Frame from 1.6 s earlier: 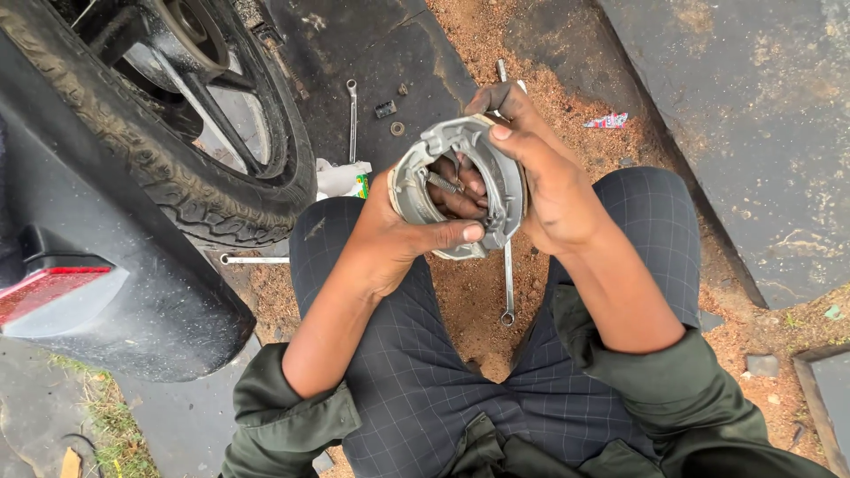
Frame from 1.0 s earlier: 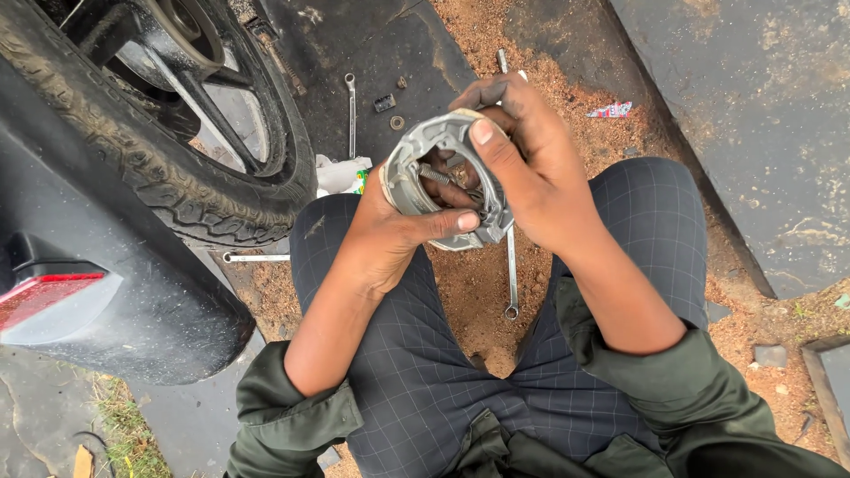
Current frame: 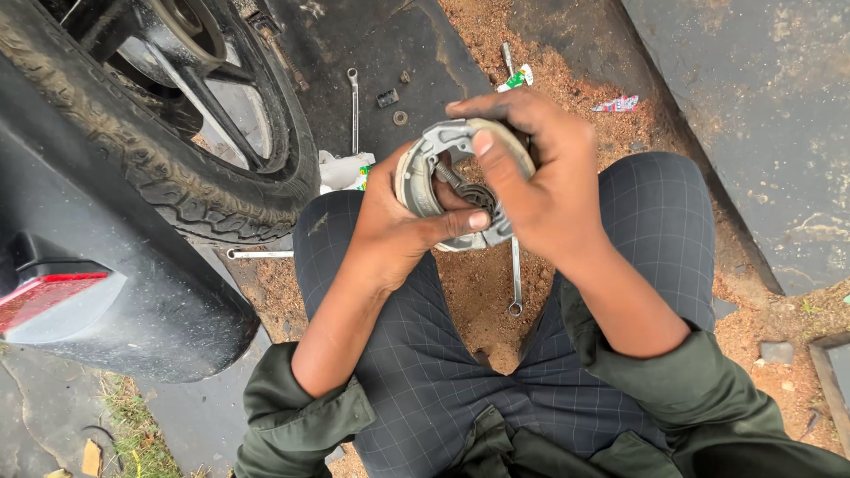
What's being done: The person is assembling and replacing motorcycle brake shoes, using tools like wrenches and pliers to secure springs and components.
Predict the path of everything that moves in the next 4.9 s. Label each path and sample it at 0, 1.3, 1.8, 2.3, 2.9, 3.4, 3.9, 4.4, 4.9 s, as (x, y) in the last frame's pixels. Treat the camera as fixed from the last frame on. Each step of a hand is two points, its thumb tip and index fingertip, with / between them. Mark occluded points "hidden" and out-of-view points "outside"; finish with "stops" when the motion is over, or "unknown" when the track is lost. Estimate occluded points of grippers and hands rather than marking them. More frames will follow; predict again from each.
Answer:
silver brake shoe pair with springs: (462, 183) (463, 177) (456, 176) (451, 170) (451, 169) (448, 173) (453, 175) stops
left hand: (483, 219)/(466, 151) (448, 158)/(452, 153) (439, 153)/(448, 151) (429, 150)/(437, 146) (431, 158)/(439, 146) (446, 163)/(434, 145) (447, 162)/(431, 145) (456, 168)/(437, 150) (459, 161)/(428, 133)
right hand: (479, 136)/(468, 118) (485, 134)/(471, 112) (481, 125)/(467, 108) (489, 121)/(461, 99) (489, 113)/(455, 99) (481, 121)/(445, 107) (488, 129)/(446, 110) (498, 133)/(456, 112) (499, 133)/(459, 116)

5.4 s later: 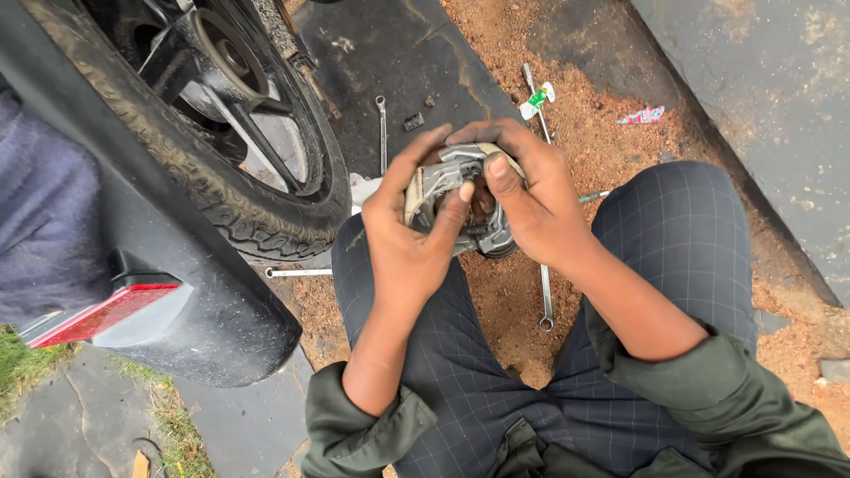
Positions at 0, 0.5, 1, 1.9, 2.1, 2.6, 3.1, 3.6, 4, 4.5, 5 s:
silver brake shoe pair with springs: (464, 197) (468, 199) (471, 206) (471, 207) (468, 208) (462, 203) (440, 182) (437, 179) (459, 193) (472, 220) (473, 243)
left hand: (471, 186)/(438, 129) (474, 185)/(449, 147) (474, 191)/(448, 168) (464, 191)/(442, 171) (465, 193)/(440, 173) (461, 183)/(434, 163) (428, 166)/(399, 155) (428, 168)/(399, 155) (448, 171)/(429, 158) (462, 196)/(458, 187) (459, 229)/(449, 208)
right hand: (491, 160)/(462, 140) (496, 158)/(472, 144) (509, 165)/(479, 148) (497, 166)/(482, 151) (491, 175)/(475, 153) (477, 173)/(475, 146) (463, 209)/(449, 148) (461, 212)/(453, 149) (482, 170)/(462, 145) (475, 175)/(462, 168) (479, 202)/(470, 201)

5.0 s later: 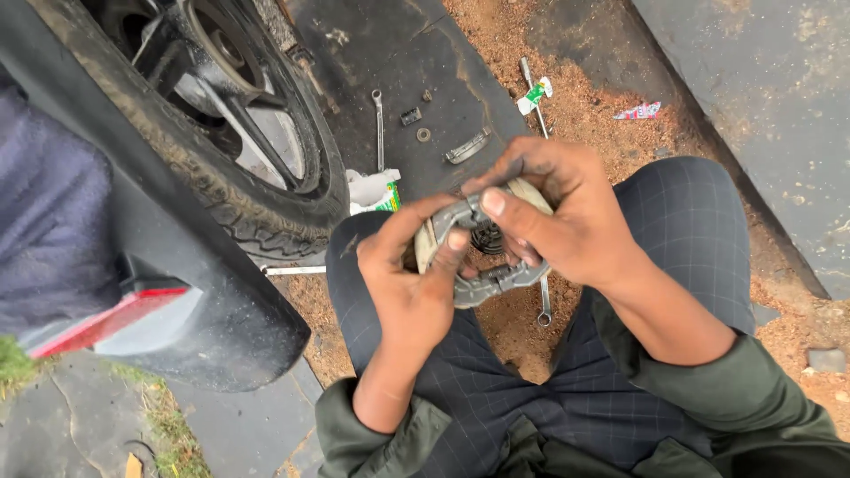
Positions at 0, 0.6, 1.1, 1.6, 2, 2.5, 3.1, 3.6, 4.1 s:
silver brake shoe pair with springs: (483, 243) (469, 258) (478, 267) (477, 262) (484, 258) (507, 279) (505, 263) (493, 257) (511, 307)
left hand: (468, 228)/(457, 207) (447, 228)/(444, 201) (443, 267)/(460, 201) (446, 263)/(459, 213) (453, 268)/(466, 224) (474, 288)/(490, 250) (482, 260)/(491, 197) (470, 279)/(457, 228) (485, 358)/(459, 328)
right hand: (490, 200)/(479, 199) (493, 220)/(462, 198) (514, 232)/(467, 186) (507, 235)/(467, 220) (516, 245)/(480, 225) (543, 271)/(524, 251) (547, 251)/(519, 222) (521, 271)/(504, 217) (504, 291)/(495, 251)

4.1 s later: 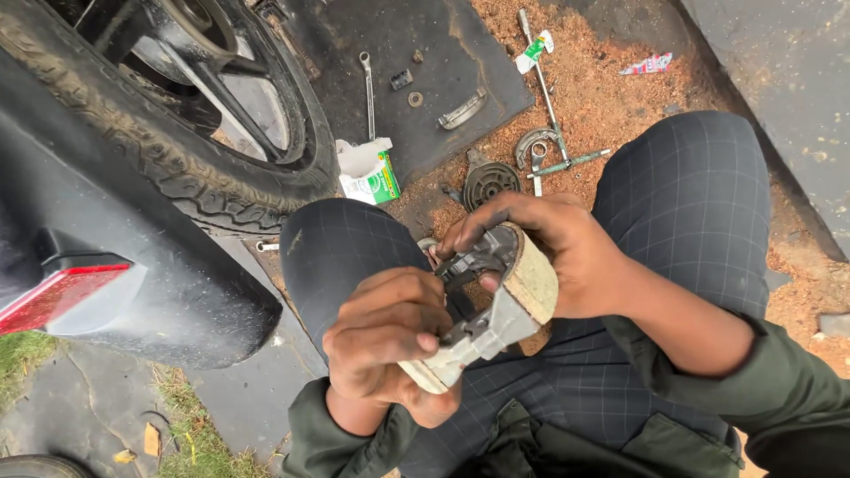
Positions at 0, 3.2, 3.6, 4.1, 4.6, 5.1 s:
silver brake shoe pair with springs: (481, 305) (363, 162) (364, 164) (363, 164) (361, 170) (370, 174)
green T-handle socket wrench: (546, 93) hidden (721, 417) (565, 270) (523, 315) (469, 313)
left hand: (452, 365)/(421, 335) (334, 168)/(314, 123) (324, 168)/(310, 122) (329, 163)/(311, 119) (328, 172)/(310, 127) (337, 175)/(318, 133)

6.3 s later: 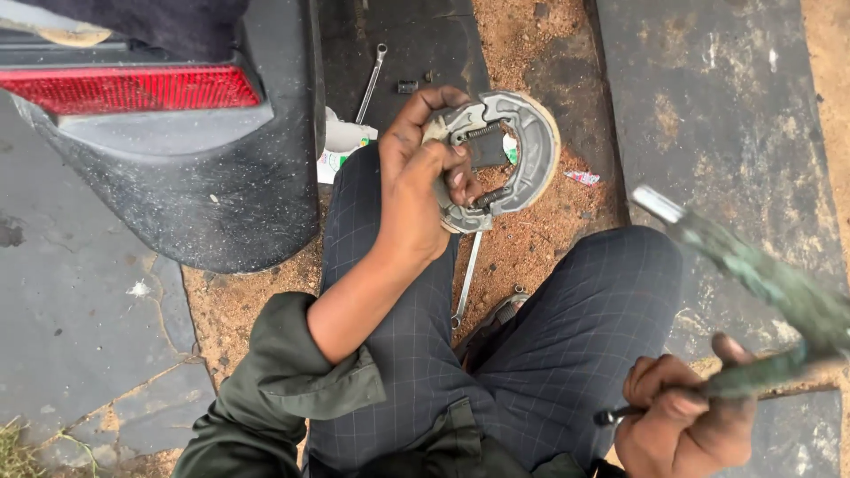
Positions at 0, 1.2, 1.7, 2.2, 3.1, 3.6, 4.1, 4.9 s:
silver brake shoe pair with springs: (491, 159) (537, 231) (557, 239) (537, 256) (547, 280) (546, 279) (538, 271) (542, 271)
green T-handle socket wrench: (750, 376) (558, 255) stops
left hand: (454, 152)/(465, 105) (507, 267)/(523, 204) (532, 281)/(550, 208) (518, 260)/(531, 227) (537, 292)/(538, 258) (528, 298)/(532, 261) (532, 280)/(531, 254) (540, 248)/(537, 242)
right hand: (679, 392)/(690, 355) (680, 256)/(685, 263) (550, 249)/(562, 201) (565, 281)/(554, 235) (565, 288)/(550, 295) (576, 285)/(555, 288) (564, 281)/(540, 287) (544, 268)/(535, 272)

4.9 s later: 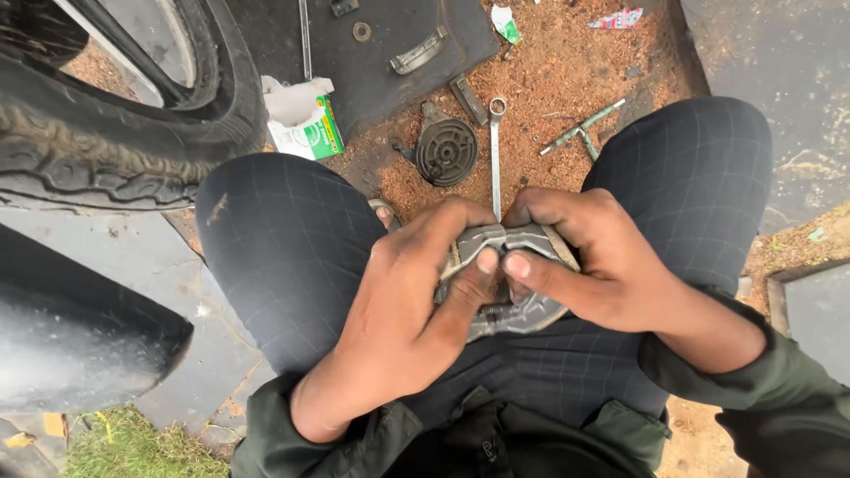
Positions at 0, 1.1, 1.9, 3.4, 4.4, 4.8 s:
silver brake shoe pair with springs: (507, 276) (521, 420) (523, 421) (534, 375) (639, 155) (590, 186)
left hand: (488, 258)/(483, 247) (525, 426)/(505, 424) (520, 420)/(505, 428) (486, 341)/(510, 329) (396, 63)/(396, 73) (394, 149)/(372, 152)
right hand: (512, 267)/(511, 260) (540, 430)/(540, 436) (552, 393)/(577, 436) (591, 342)/(526, 338) (706, 173)/(648, 194) (655, 189)/(614, 212)

